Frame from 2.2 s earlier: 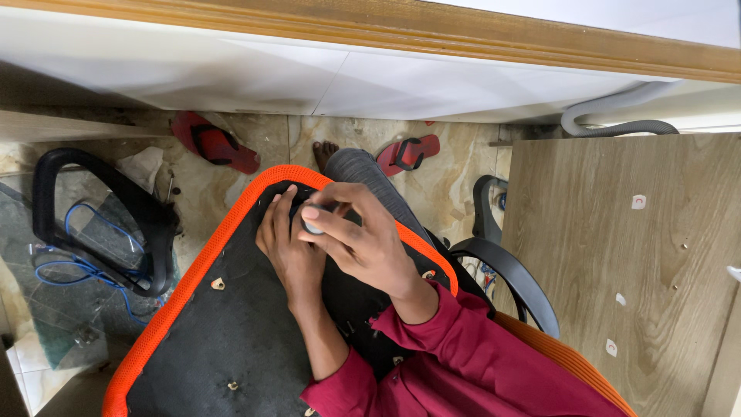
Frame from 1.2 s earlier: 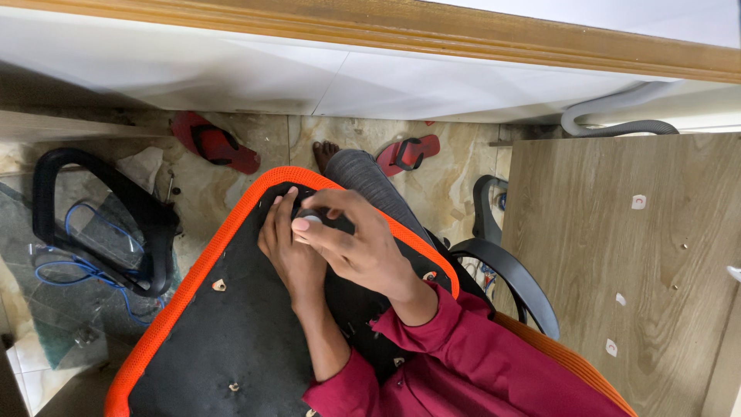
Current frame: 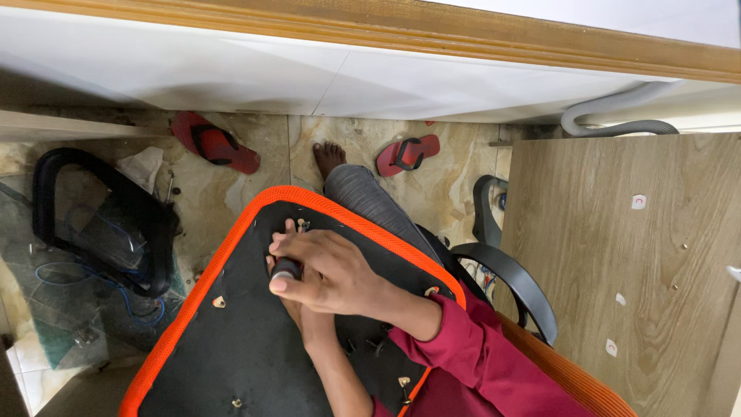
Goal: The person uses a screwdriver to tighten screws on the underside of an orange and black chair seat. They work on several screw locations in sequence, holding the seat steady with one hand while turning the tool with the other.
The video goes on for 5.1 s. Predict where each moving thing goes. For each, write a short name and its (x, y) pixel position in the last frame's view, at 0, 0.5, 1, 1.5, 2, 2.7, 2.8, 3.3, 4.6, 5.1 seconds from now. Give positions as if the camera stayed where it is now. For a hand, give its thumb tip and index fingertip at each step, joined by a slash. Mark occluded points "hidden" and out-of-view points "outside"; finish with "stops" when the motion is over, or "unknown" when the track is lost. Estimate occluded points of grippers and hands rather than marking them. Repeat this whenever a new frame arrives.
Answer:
black and red screwdriver: (286, 268) (307, 245) (313, 246) (312, 240) (318, 244) (321, 251) (323, 250) (335, 245) (344, 238) (366, 240)
left hand: (315, 249)/(296, 225) (325, 254)/(299, 227) (328, 254)/(304, 227) (325, 253)/(305, 228) (322, 251)/(304, 226) (327, 252)/(302, 225) (325, 251)/(303, 226) (322, 250)/(307, 224) (329, 249)/(311, 230) (327, 240)/(313, 222)
right hand: (276, 289)/(273, 264) (298, 263)/(300, 254) (307, 261)/(310, 254) (310, 257)/(309, 247) (314, 258)/(314, 253) (319, 267)/(315, 259) (317, 262)/(320, 263) (320, 262)/(334, 253) (336, 249)/(358, 242) (355, 246)/(392, 244)

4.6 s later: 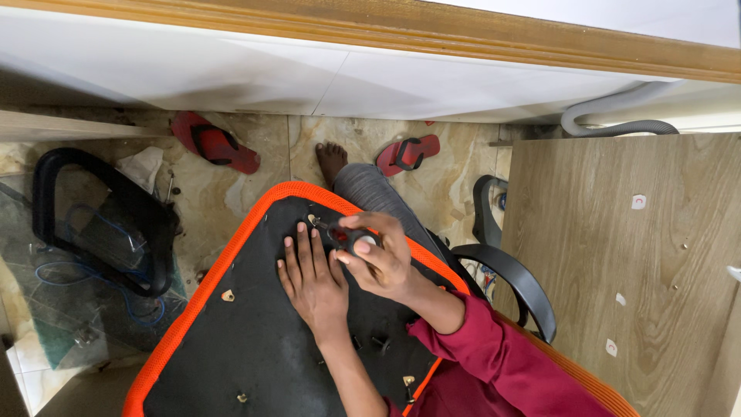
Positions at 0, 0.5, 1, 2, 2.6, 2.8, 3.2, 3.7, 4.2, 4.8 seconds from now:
black and red screwdriver: (346, 237) (368, 239) (302, 193) (308, 222) (306, 221) (307, 219) (305, 218) (307, 213) (307, 218) (305, 221)
orange and black chair seat: (287, 329) (290, 324) (236, 302) stops
left hand: (331, 249)/(313, 230) (329, 240)/(315, 222) (282, 226)/(259, 204) (305, 232)/(288, 216) (299, 233)/(282, 216) stops
right hand: (339, 248)/(360, 241) (357, 245)/(395, 243) (292, 200)/(324, 175) (298, 254)/(339, 253) (298, 247)/(334, 242) (311, 236)/(331, 238) (301, 240)/(325, 234) (312, 234)/(331, 226) (320, 238)/(334, 231) (295, 242)/(317, 240)

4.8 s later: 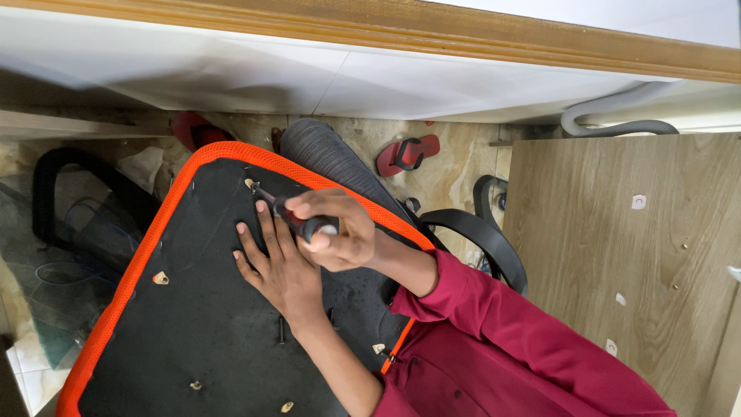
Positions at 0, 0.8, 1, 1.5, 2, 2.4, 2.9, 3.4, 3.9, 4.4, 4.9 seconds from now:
black and red screwdriver: (299, 218) (302, 218) (302, 217) (302, 218) (303, 222) (303, 225) (310, 230) (323, 224) (310, 213) (334, 247) (334, 246)
orange and black chair seat: (235, 299) (235, 299) (235, 299) (235, 299) (236, 299) (236, 299) (238, 301) (240, 305) (254, 315) (274, 325) (275, 326)
left hand: (296, 229)/(277, 216) (295, 229)/(277, 215) (298, 228)/(276, 213) (296, 229)/(277, 213) (300, 227)/(278, 212) (301, 229)/(279, 213) (302, 231)/(281, 213) (298, 232)/(278, 221) (213, 226)/(169, 219) (297, 225)/(283, 210) (296, 219)/(292, 214)
right hand: (290, 239)/(311, 236) (293, 238)/(321, 243) (311, 233)/(326, 226) (297, 234)/(323, 233) (293, 253)/(323, 247) (296, 239)/(324, 242) (298, 251)/(336, 252) (314, 242)/(339, 229) (306, 228)/(335, 212) (333, 254)/(344, 250) (338, 251)/(344, 254)

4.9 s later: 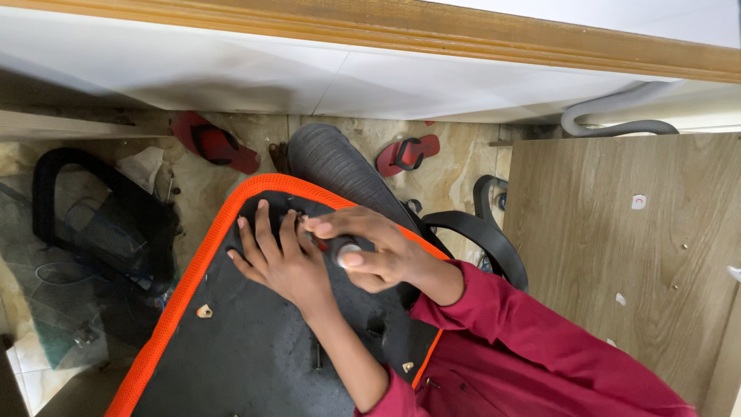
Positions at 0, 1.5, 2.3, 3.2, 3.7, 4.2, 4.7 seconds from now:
black and red screwdriver: (335, 247) (300, 278) stops
orange and black chair seat: (276, 327) (281, 347) stops
left hand: (296, 220)/(292, 214) (285, 254)/(266, 243) stops
right hand: (339, 252)/(345, 255) (301, 301)/(310, 290) (305, 298)/(310, 291) (304, 295)/(302, 285) (309, 296)/(290, 266) (300, 294)/(309, 289) (297, 304)/(311, 300)

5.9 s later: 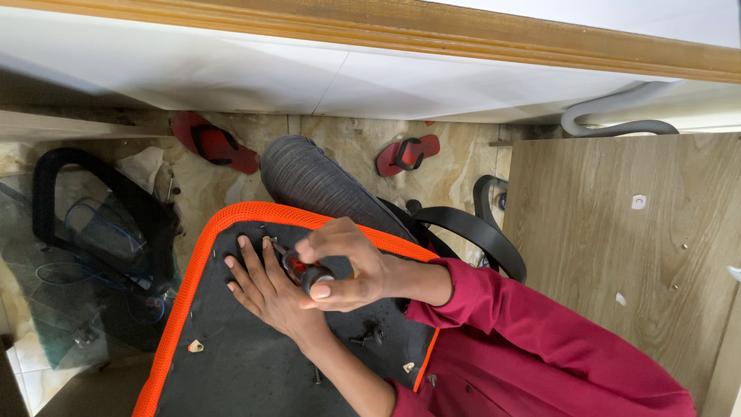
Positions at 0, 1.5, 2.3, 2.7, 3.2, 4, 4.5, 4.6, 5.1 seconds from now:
right hand: (302, 305)/(318, 292) (310, 291)/(326, 287) (302, 301)/(322, 294) (301, 295)/(319, 294) (301, 296)/(318, 294) (302, 298)/(319, 292) (304, 289)/(320, 292) (305, 289)/(319, 292) (308, 301)/(324, 296)

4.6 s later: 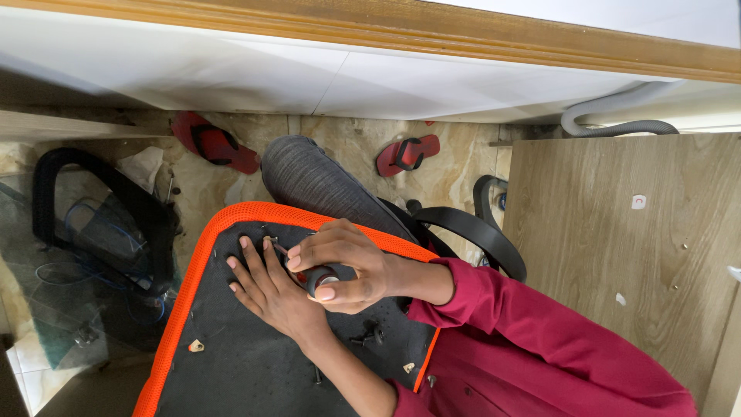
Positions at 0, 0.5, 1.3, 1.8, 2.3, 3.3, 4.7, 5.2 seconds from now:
black and red screwdriver: (309, 276) (310, 276) (311, 277) (311, 269) (317, 264) (316, 268) (328, 258) (332, 270)
right hand: (305, 288)/(319, 292) (308, 301)/(325, 296) (311, 296)/(317, 300) (314, 286)/(322, 284) (316, 279)/(329, 279) (312, 296)/(331, 287) (326, 271)/(344, 276) (327, 291)/(352, 294)

